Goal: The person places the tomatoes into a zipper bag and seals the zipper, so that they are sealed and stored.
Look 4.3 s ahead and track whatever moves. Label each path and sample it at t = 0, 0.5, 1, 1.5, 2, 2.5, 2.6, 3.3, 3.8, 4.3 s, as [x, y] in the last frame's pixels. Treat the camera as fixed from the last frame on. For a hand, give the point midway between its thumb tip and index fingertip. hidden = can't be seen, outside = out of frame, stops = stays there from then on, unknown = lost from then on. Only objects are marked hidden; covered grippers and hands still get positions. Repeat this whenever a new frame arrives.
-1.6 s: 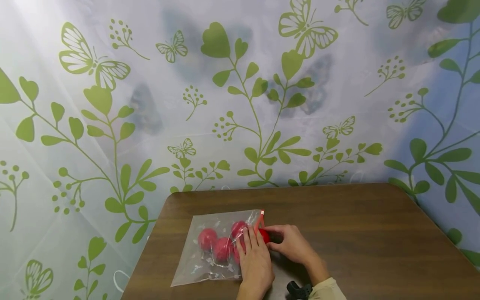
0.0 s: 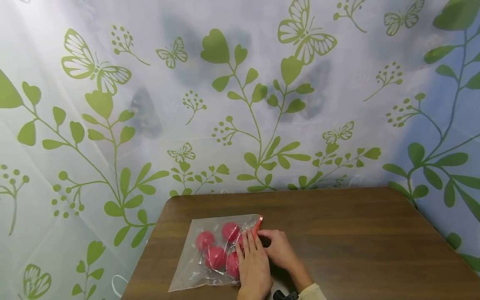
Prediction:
clear zipper bag with red seal: [217, 252] [219, 251] [226, 251] [226, 251] [230, 249] [232, 250] [232, 251] [233, 252] [235, 242] [242, 246]
red tomato: hidden [247, 241] [247, 241] [247, 241] [247, 241] [245, 242] [246, 244] [246, 236] [237, 222] [245, 224]
left hand: [263, 253] [269, 250] [258, 226] [245, 207] [247, 214] [248, 219] [249, 219] [241, 216] [235, 202] [238, 202]
right hand: [257, 241] [279, 238] [291, 268] [270, 292] [258, 284] [265, 278] [266, 279] [285, 268] [290, 246] [304, 240]

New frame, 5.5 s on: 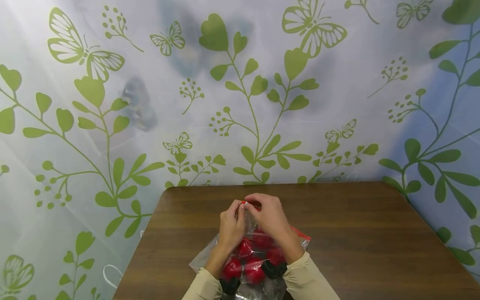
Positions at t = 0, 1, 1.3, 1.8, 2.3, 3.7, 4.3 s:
left hand: [249, 207] [251, 213] [251, 213] [250, 211] [245, 208] [236, 208] [237, 210]
right hand: [248, 204] [251, 213] [253, 213] [258, 214] [272, 223] [307, 242] [310, 245]

